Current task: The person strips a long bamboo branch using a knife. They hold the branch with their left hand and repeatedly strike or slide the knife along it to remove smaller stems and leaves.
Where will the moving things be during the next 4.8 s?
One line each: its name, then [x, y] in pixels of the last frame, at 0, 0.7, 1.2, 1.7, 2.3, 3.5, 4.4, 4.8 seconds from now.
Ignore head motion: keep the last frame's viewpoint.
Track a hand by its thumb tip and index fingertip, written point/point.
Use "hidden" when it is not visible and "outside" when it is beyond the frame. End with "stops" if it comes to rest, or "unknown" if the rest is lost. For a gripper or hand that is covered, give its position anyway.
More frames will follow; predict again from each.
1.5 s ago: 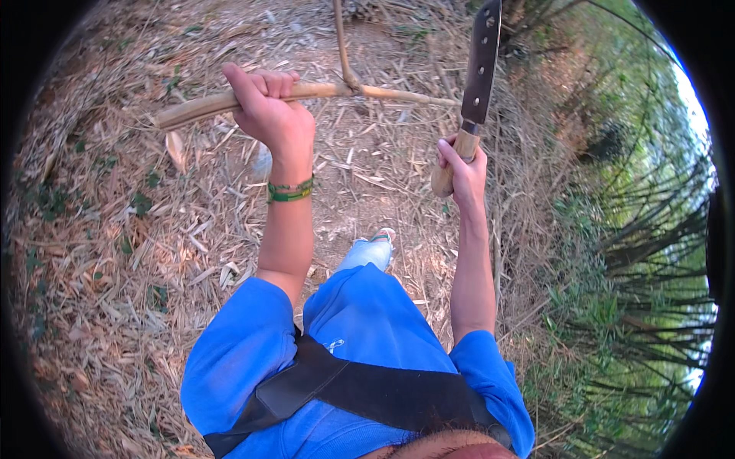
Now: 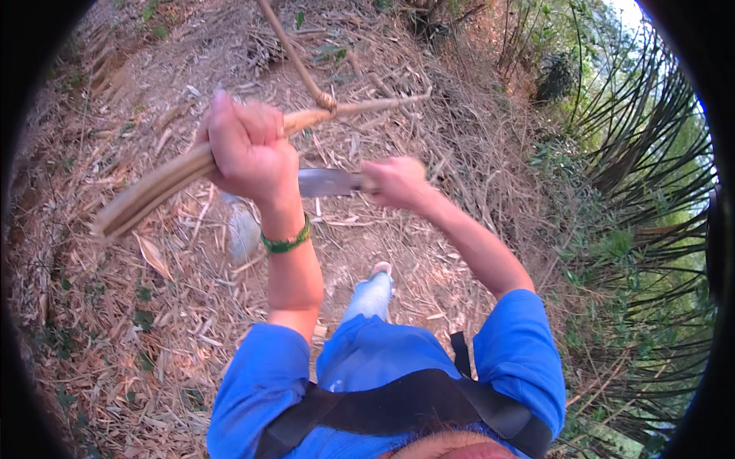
long bamboo branch: [345, 109] [338, 108] [360, 112] [392, 94] [374, 111] [351, 95] [286, 48] [278, 101]
large knife with wooden handle: [345, 182] [400, 137] [324, 194] [459, 193] [416, 140] [435, 202] [387, 176] [314, 69]
left hand: [223, 96]/[243, 140] [205, 104]/[223, 144] [239, 95]/[256, 138] [236, 81]/[264, 125] [256, 94]/[275, 128] [207, 83]/[232, 125] [137, 65]/[152, 98] [147, 128]/[165, 156]
right hand: [392, 174]/[386, 170] [416, 171]/[420, 170] [324, 213]/[331, 207] [458, 209]/[461, 210] [432, 172]/[431, 168] [427, 209]/[433, 204] [381, 205]/[385, 207] [295, 120]/[305, 91]

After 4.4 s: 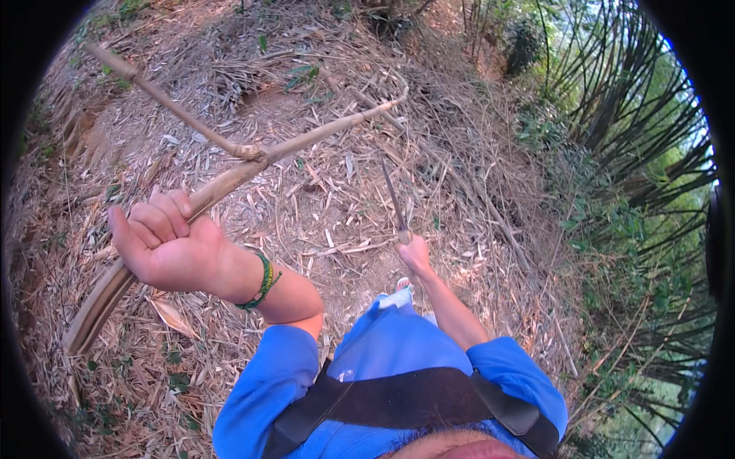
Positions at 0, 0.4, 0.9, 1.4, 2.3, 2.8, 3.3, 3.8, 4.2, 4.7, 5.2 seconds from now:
long bamboo branch: [293, 146] [286, 190] [178, 68] [479, 44] [361, 186] [347, 208] [337, 221] [272, 319] [303, 362] [314, 319] [289, 302]
large knife with wooden handle: [397, 212] [307, 130] [248, 13] [563, 65] [169, 400] [283, 353] [248, 402] [147, 347] [186, 252] [158, 303] [120, 400]
left hand: [110, 216]/[151, 255] [154, 269]/[188, 295] unknown
right hand: [399, 243]/[402, 243] [302, 192]/[304, 157] [236, 76]/[257, 63] [526, 45]/[538, 50] [139, 368]/[216, 369] [256, 357]/[298, 337] [246, 396]/[265, 394] [157, 347]/[157, 343] [164, 270]/[156, 279] [138, 303]/[135, 306] [134, 367]/[136, 374]

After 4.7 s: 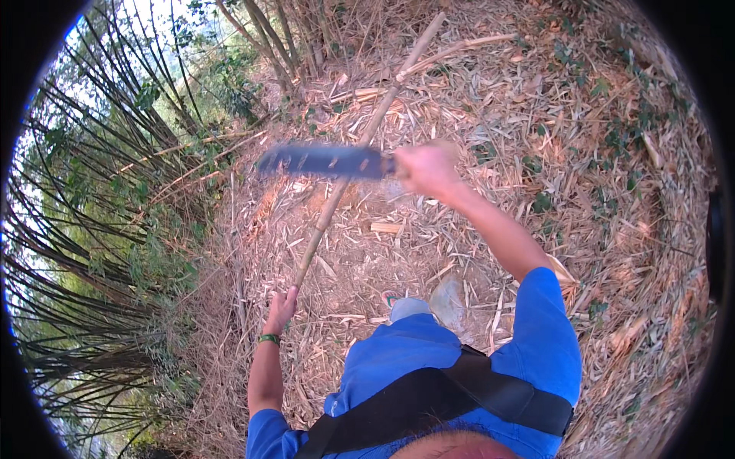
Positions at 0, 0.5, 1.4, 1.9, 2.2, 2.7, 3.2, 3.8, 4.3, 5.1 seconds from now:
long bamboo branch: [331, 207] [339, 215] [320, 174] [312, 205] [313, 201] [267, 214] [113, 388] [129, 328] outside outside
large knife with wooden handle: [362, 164] [441, 103] [374, 179] [418, 69] [372, 110] [410, 134] [273, 222] [152, 237] outside [356, 393]
left hand: [293, 288]/[294, 307] [308, 299]/[295, 297] [288, 286]/[282, 292] [289, 288]/[280, 292] [291, 292]/[284, 299] [258, 287]/[249, 292] [133, 385]/[136, 405] [175, 393]/[163, 401] unknown
right hand: [401, 168]/[408, 166] [435, 134]/[441, 132] [403, 155]/[399, 152] [438, 100]/[443, 97] [412, 132]/[411, 124] [408, 161]/[412, 158] [286, 259]/[286, 251] [148, 278]/[151, 283] outside [374, 380]/[368, 376]

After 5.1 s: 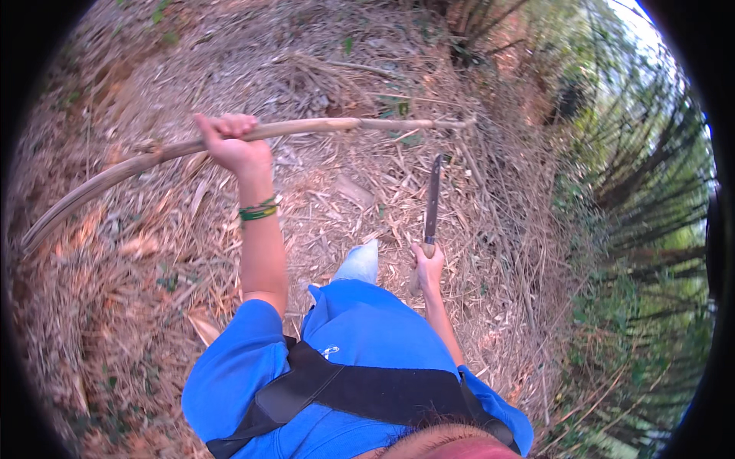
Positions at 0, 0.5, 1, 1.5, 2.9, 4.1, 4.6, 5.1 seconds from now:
long bamboo branch: [301, 126] [256, 137] [287, 127] [295, 131] [295, 133] [357, 49] [351, 57] [315, 73]
large knife with wooden handle: [431, 227] [428, 213] [583, 36] [410, 175] [410, 169] [454, 147] [457, 128] [449, 139]
left hand: [189, 121]/[220, 133] [188, 124]/[217, 140] [220, 101]/[236, 138] [232, 110]/[256, 126] [263, 118]/[268, 146] outside/[335, 25] [327, 20]/[328, 43] [268, 40]/[275, 56]
right hand: [414, 242]/[420, 245] [408, 232]/[414, 236] [484, 87]/[483, 86] [398, 190]/[398, 193] [402, 193]/[404, 193] [469, 166]/[470, 163] [467, 154]/[472, 153] [425, 158]/[432, 171]

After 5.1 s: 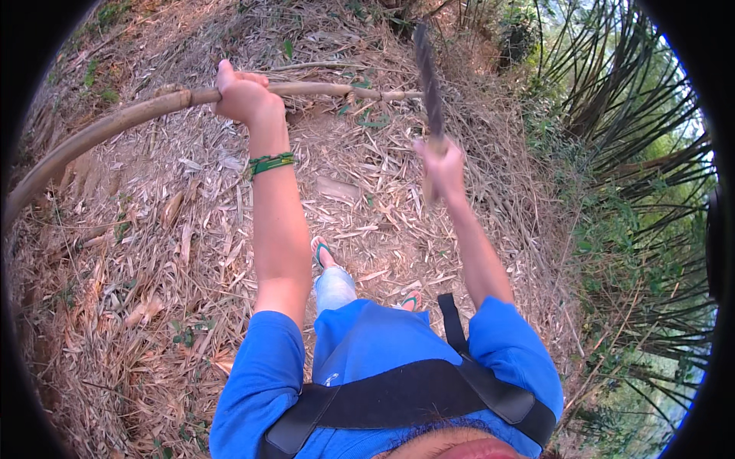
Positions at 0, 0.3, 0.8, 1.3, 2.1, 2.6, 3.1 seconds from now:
long bamboo branch: [281, 88] [297, 49] [294, 134] [309, 164] [242, 169] [173, 249] [198, 170]
large knife with wooden handle: [435, 120] [393, 128] [420, 168] [441, 193] [423, 230] [425, 229] [386, 221]
left hand: [219, 66]/[233, 81] [245, 26]/[254, 42] [226, 127]/[245, 144] [257, 149]/[272, 172] [250, 130]/[263, 152] [167, 233]/[184, 243] [202, 157]/[213, 162]
right hand: [416, 146]/[426, 157] [391, 133]/[394, 132] [403, 185]/[404, 187] [433, 210]/[436, 212] [424, 236]/[426, 235] [422, 249]/[422, 250] [387, 240]/[387, 241]

